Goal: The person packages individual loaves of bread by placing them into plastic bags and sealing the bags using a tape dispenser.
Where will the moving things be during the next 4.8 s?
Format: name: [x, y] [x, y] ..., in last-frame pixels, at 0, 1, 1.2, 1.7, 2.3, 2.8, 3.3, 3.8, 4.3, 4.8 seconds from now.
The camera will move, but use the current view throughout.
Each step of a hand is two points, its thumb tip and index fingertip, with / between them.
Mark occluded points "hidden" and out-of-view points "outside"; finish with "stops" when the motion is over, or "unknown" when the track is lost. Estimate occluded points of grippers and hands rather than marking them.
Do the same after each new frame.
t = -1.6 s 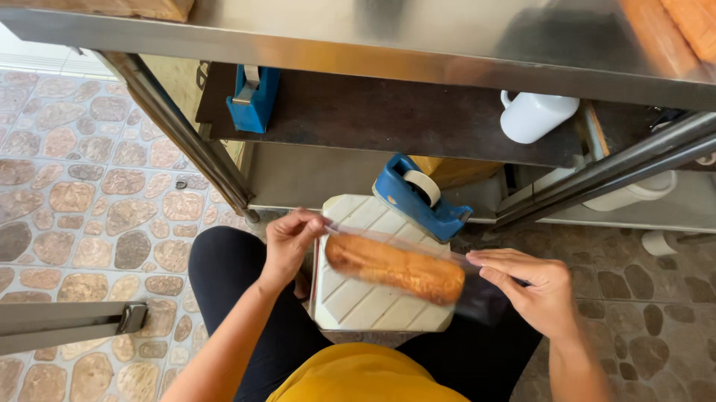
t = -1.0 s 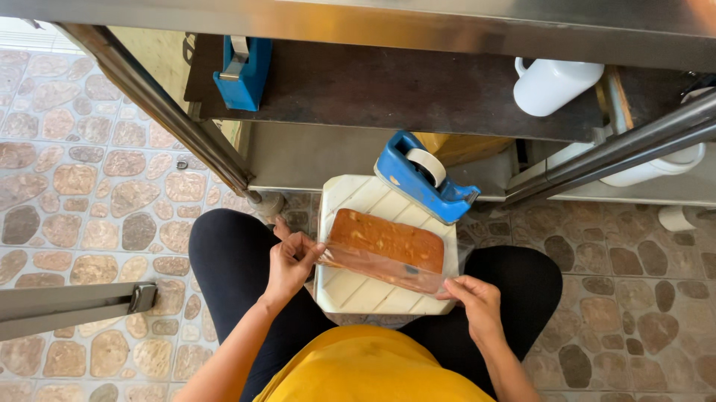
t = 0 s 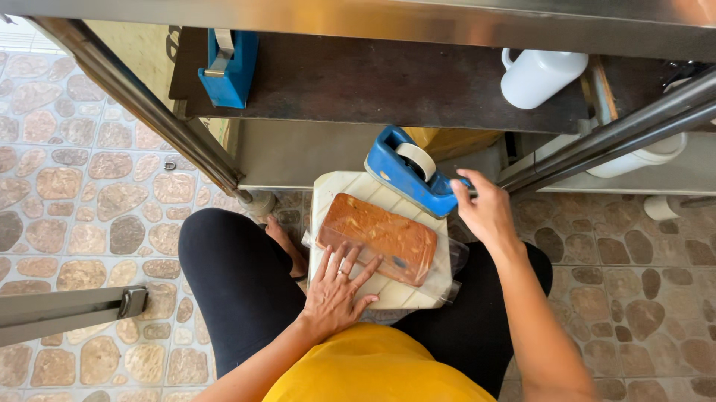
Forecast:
bread loaf in clear plastic bag: [377, 239] [375, 238] [376, 238] [372, 236] [365, 244] [343, 247] [347, 246] [373, 251] [379, 274] [385, 271]
left hand: [379, 296]/[381, 256] [386, 301]/[384, 254] [388, 301]/[385, 255] [387, 305]/[391, 261] [321, 238]/[317, 240] [318, 203]/[311, 201] [331, 205]/[318, 175] [371, 229]/[357, 197] [385, 255]/[392, 228] [378, 268]/[399, 224]
right hand: [455, 184]/[457, 172] [488, 188]/[500, 197] [407, 227]/[422, 228] [376, 250]/[402, 245] [407, 252]/[420, 255] [452, 181]/[449, 182] [470, 210]/[471, 206] [489, 176]/[503, 179] [398, 243]/[418, 226] [382, 221]/[391, 226]

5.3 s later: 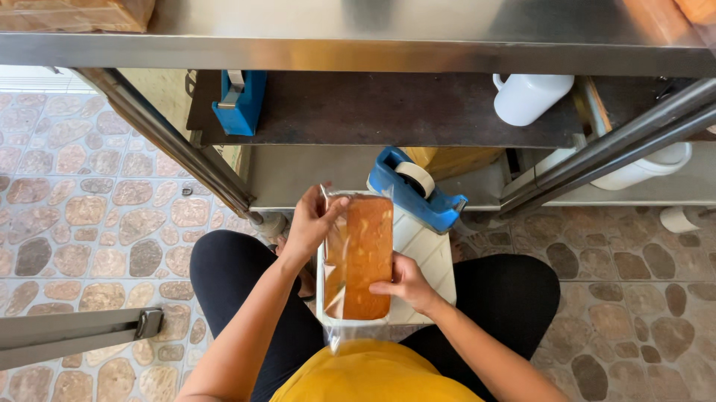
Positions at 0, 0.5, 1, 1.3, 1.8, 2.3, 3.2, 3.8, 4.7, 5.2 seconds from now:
bread loaf in clear plastic bag: [358, 258] [367, 288] [376, 272] [382, 250] [389, 247] [355, 249] [351, 247] [352, 242] stops
left hand: [344, 202]/[334, 188] [348, 295]/[362, 245] [380, 285]/[387, 238] [377, 261]/[369, 239] [379, 226]/[372, 226] [316, 200]/[313, 198] [327, 299]/[325, 305] [331, 285]/[326, 303] [337, 283]/[330, 303] [337, 282]/[330, 300]
right hand: [368, 290]/[368, 257] [394, 261]/[368, 261] [377, 301]/[346, 252] [452, 225]/[449, 191] [429, 217]/[428, 214] [405, 196]/[407, 197] [395, 294]/[395, 294] [393, 280]/[396, 287] [480, 208]/[483, 215] [471, 213]/[484, 211]

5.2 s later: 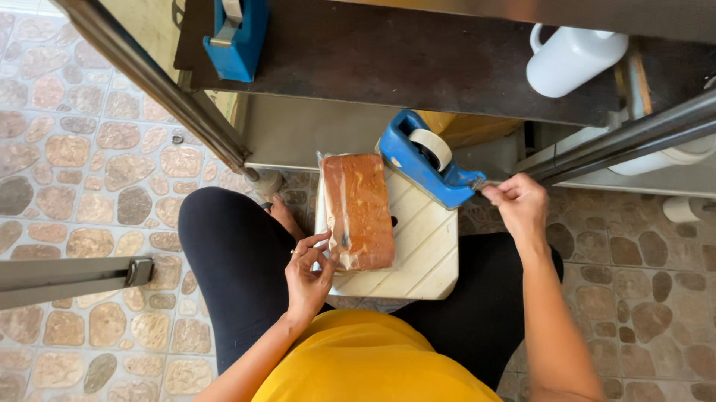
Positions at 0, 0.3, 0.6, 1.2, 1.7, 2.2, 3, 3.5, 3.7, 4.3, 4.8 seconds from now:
bread loaf in clear plastic bag: [358, 212] [354, 213] [352, 215] [350, 212] [354, 213] [354, 214] [337, 210] [329, 199] [331, 203] [335, 207] [334, 209]
left hand: [337, 254]/[328, 272] [333, 253]/[325, 271] [332, 255]/[323, 273] [331, 256]/[323, 273] [343, 255]/[322, 240] [336, 267]/[315, 259] [309, 242]/[307, 249] [342, 259]/[300, 239] [347, 266]/[303, 248] [339, 251]/[313, 255] [331, 253]/[313, 255]
right hand: [485, 190]/[499, 188] [508, 178]/[521, 183] [431, 219]/[446, 217] [347, 257]/[380, 243] [435, 198]/[450, 202] [464, 168]/[462, 168] [483, 189]/[495, 183] [423, 235]/[432, 239] [368, 247]/[379, 254] [352, 264]/[357, 263] [344, 267]/[350, 252]

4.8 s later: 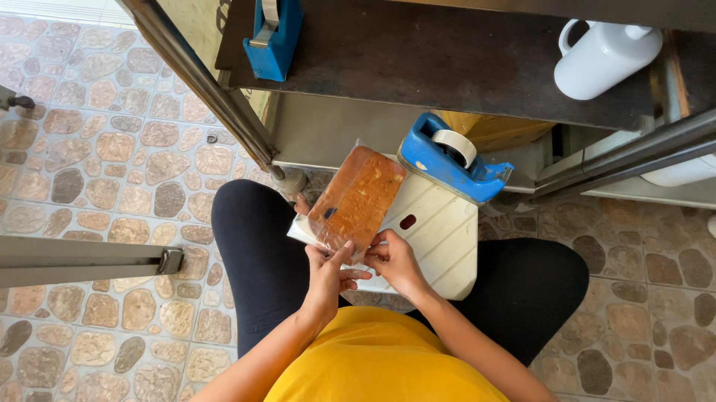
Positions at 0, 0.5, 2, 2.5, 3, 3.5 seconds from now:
bread loaf in clear plastic bag: [356, 203] [354, 208] [370, 254] [386, 260] [402, 271] [412, 275]
left hand: [351, 243]/[334, 245] [342, 248]/[328, 240] [337, 206]/[329, 203] [367, 199]/[351, 218] [393, 249]/[372, 234] [394, 280]/[388, 207]
right hand: [362, 261]/[369, 246] [352, 252]/[365, 249] [532, 184]/[545, 190] [396, 229]/[412, 221] [384, 245]/[401, 221] [392, 256]/[394, 235]

